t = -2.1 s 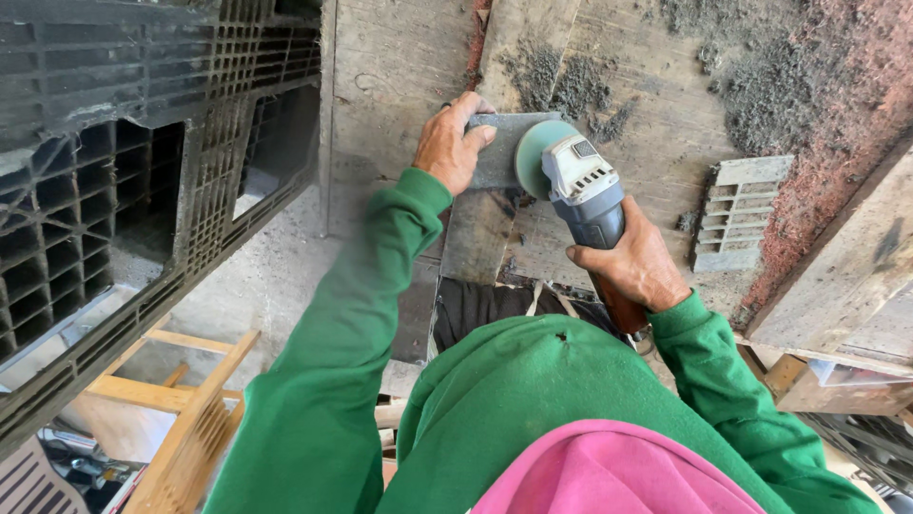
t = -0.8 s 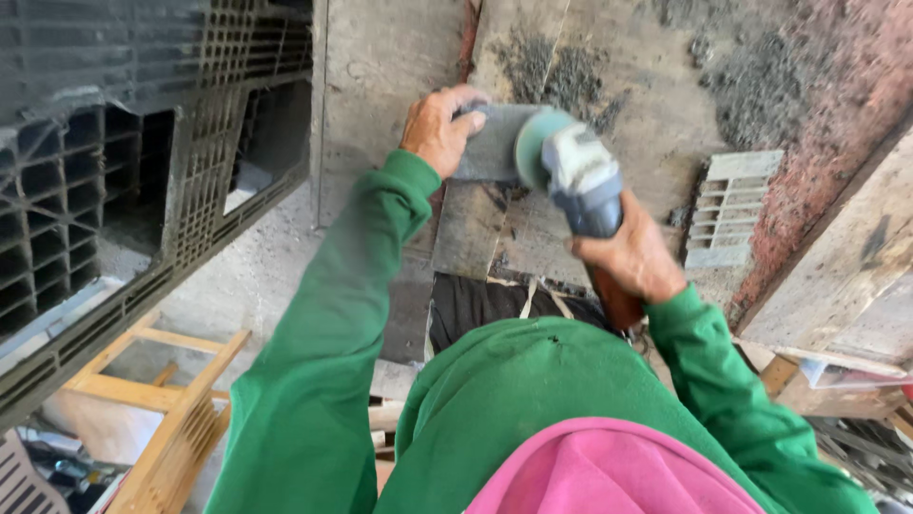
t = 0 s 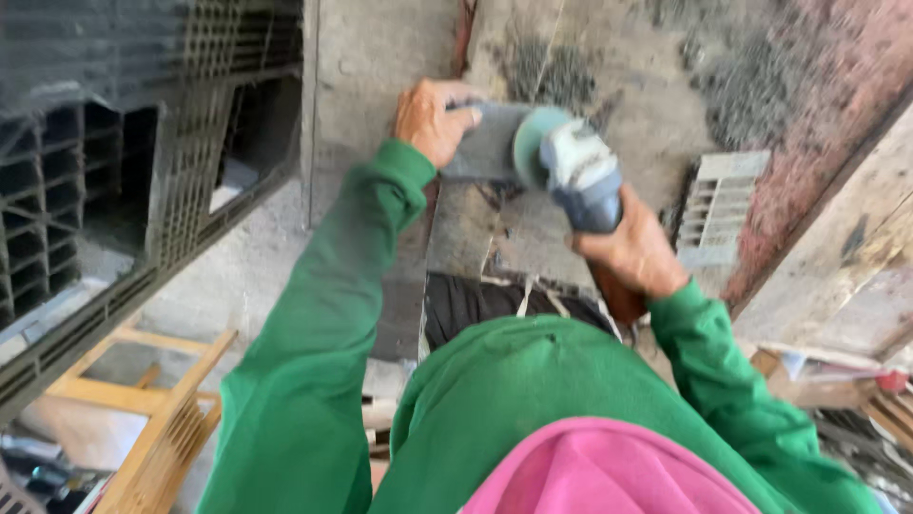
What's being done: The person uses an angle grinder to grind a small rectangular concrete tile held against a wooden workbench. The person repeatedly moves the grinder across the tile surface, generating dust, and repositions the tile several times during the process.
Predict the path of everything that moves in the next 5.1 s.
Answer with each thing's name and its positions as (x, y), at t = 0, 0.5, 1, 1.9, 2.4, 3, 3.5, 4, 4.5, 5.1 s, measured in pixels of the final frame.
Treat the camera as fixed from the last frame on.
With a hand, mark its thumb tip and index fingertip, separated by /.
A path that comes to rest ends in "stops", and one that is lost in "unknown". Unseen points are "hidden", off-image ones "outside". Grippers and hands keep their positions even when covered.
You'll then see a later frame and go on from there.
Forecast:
angle grinder: (591, 203) (583, 229) (584, 220) (588, 205) (579, 224) (577, 215) (562, 231) (550, 241) (563, 230) (559, 231)
small gray rectangular tile: (492, 141) (494, 144) (492, 143) (492, 141) (495, 130) (491, 136) (491, 135) (493, 137) (497, 134) (512, 119)
right hand: (574, 240)/(597, 193) (564, 257)/(590, 204) (562, 251)/(589, 197) (566, 248)/(589, 208) (560, 257)/(588, 209) (558, 253)/(587, 217) (545, 264)/(572, 231) (533, 270)/(561, 236) (540, 263)/(570, 232) (537, 268)/(561, 244)

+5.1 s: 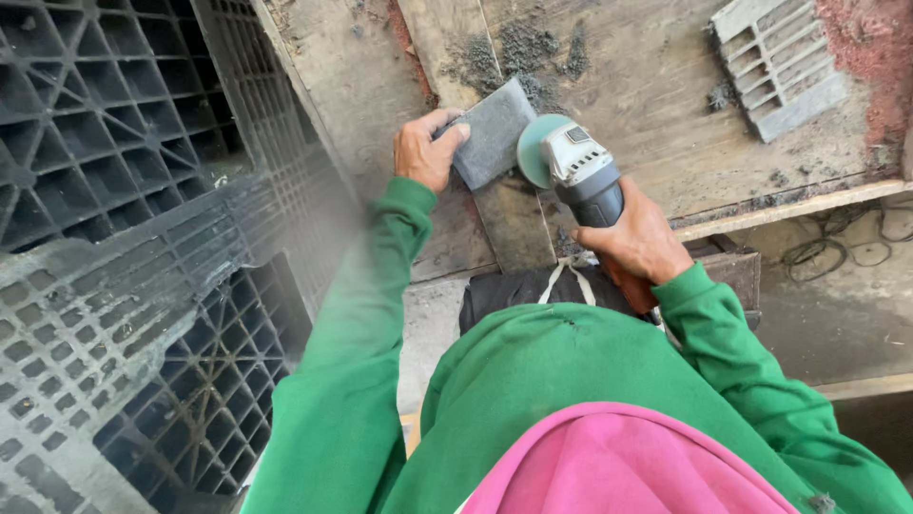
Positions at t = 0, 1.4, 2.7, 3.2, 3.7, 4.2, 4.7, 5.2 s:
angle grinder: (593, 197) (592, 216) (597, 229) (608, 203) (602, 202) (601, 172) stops
small gray rectangular tile: (492, 134) (495, 150) (505, 153) (499, 148) (497, 160) (498, 164) stops
left hand: (463, 137)/(457, 125) (475, 159)/(468, 149) (471, 158)/(470, 147) (468, 162)/(467, 151) (467, 164)/(464, 153) (472, 167)/(466, 154) stops
right hand: (585, 243)/(609, 206) (581, 255)/(612, 222) (589, 265)/(602, 211) (597, 252)/(621, 210) (599, 240)/(613, 181) (603, 214)/(626, 165) (606, 211)/(624, 157) (602, 213)/(614, 150)

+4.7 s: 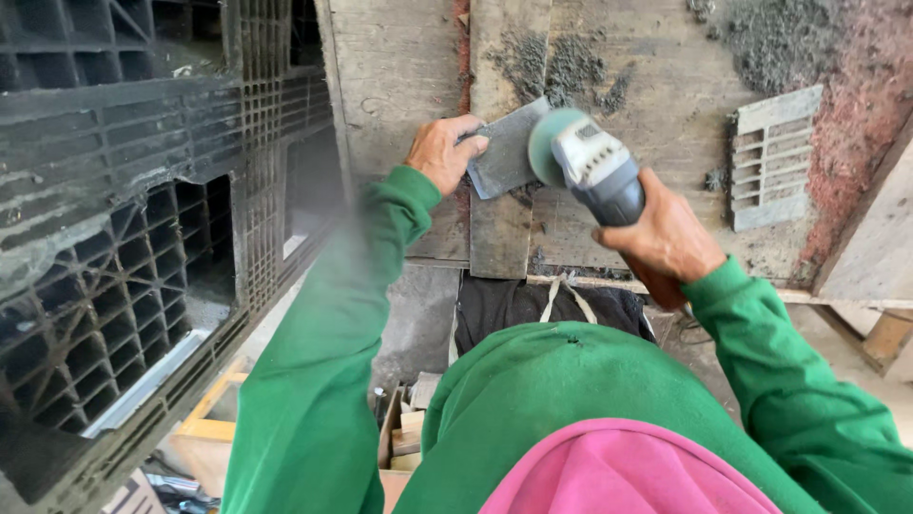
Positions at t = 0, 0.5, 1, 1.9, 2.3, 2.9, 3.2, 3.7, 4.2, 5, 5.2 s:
angle grinder: (612, 193) (614, 190) (605, 188) (605, 176) (606, 200) (678, 249) (705, 244) (701, 267) (615, 232) (552, 206) (554, 205)
small gray rectangular tile: (508, 148) (508, 146) (505, 147) (502, 147) (504, 148) (508, 131) (494, 128) (496, 146) (476, 149) (467, 145) (470, 144)
left hand: (484, 140)/(482, 127) (486, 137)/(480, 122) (485, 134)/(479, 118) (480, 135)/(476, 122) (477, 133)/(472, 122) (428, 123)/(410, 111) (495, 156)/(434, 142) (487, 161)/(454, 140) (462, 160)/(458, 121) (458, 163)/(442, 118) (456, 162)/(444, 122)
right hand: (600, 234)/(629, 189) (601, 236)/(628, 179) (592, 225)/(613, 159) (590, 221)/(607, 165) (588, 237)/(602, 177) (655, 291)/(673, 246) (680, 278)/(691, 248) (673, 302)/(689, 268) (587, 267)/(613, 228) (524, 240)/(551, 201) (527, 237)/(552, 200)

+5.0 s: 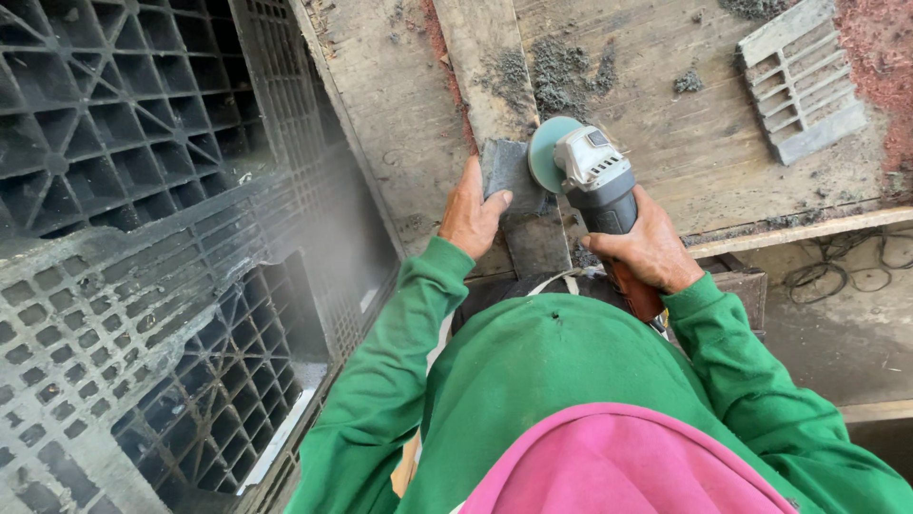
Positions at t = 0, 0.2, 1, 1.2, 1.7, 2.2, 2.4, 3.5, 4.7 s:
angle grinder: (606, 203) (608, 202) (605, 207) (607, 207) (608, 209) (626, 203) (617, 199) (590, 197) (624, 207)
small gray rectangular tile: (511, 174) (513, 173) (510, 169) (511, 171) (514, 178) (517, 168) (515, 168) (493, 164) (501, 167)
left hand: (508, 192)/(484, 158) (505, 191)/(486, 162) (503, 187)/(481, 163) (504, 186)/(486, 161) (503, 190)/(490, 167) (504, 186)/(481, 165) (508, 189)/(486, 168) (498, 187)/(472, 158) (483, 176)/(458, 155)
right hand: (587, 242)/(605, 198) (589, 238)/(606, 196) (591, 244)/(603, 200) (590, 244)/(603, 202) (593, 242)/(617, 191) (611, 241)/(633, 196) (600, 242)/(614, 192) (580, 242)/(595, 187) (611, 244)/(634, 199)

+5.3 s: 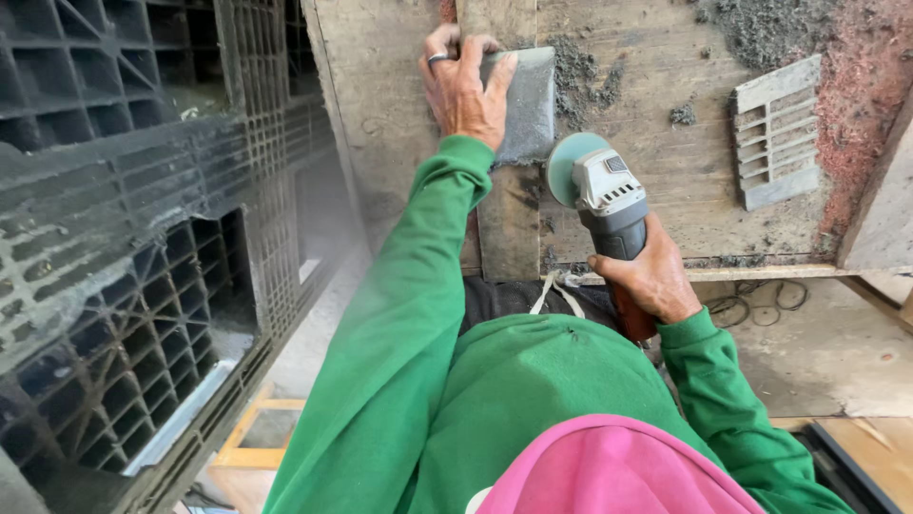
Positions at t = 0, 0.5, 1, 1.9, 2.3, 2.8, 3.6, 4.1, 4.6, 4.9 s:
angle grinder: (616, 226) (609, 210) (625, 182) (628, 152) (628, 139) (634, 146) (639, 117) (643, 137) (635, 116) (632, 116)
small gray rectangular tile: (522, 106) (528, 101) (526, 103) (518, 97) (514, 98) (517, 100) (517, 92) (519, 101) (515, 91) (512, 90)
left hand: (513, 58)/(495, 52) (522, 46)/(496, 54) (513, 44)/(494, 61) (505, 38)/(494, 54) (501, 39)/(492, 57) (499, 40)/(491, 57) stops
right hand: (593, 259)/(621, 217) (591, 241)/(623, 203) (615, 219)/(655, 181) (618, 187)/(650, 136) (617, 181)/(649, 125) (622, 183)/(653, 130) (627, 171)/(658, 112) (633, 178)/(659, 113) (624, 174)/(657, 118) (622, 174)/(655, 121)

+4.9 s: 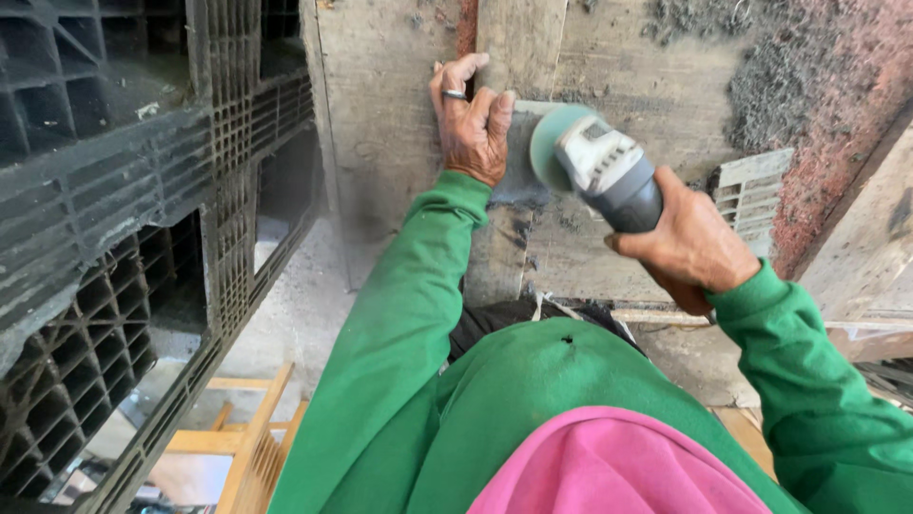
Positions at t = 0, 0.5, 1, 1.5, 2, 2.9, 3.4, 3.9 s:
angle grinder: (626, 197) (627, 203) (628, 216) (636, 202) (642, 176) (618, 259) (688, 320) (662, 330)
small gray rectangular tile: (519, 151) (519, 160) (522, 158) (524, 157) (527, 154) (529, 156) (523, 167) (514, 204)
left hand: (511, 107)/(497, 117) (512, 103)/(496, 114) (514, 93)/(497, 106) (515, 102)/(495, 114) (513, 105)/(495, 115) (513, 98)/(498, 110) (543, 193)/(459, 152) (507, 248)/(489, 166)
right hand: (612, 250)/(644, 204) (614, 248)/(645, 197) (615, 249)/(639, 189) (623, 249)/(647, 190) (630, 234)/(654, 173) (605, 298)/(623, 247) (658, 350)/(675, 322) (635, 358)/(655, 322)

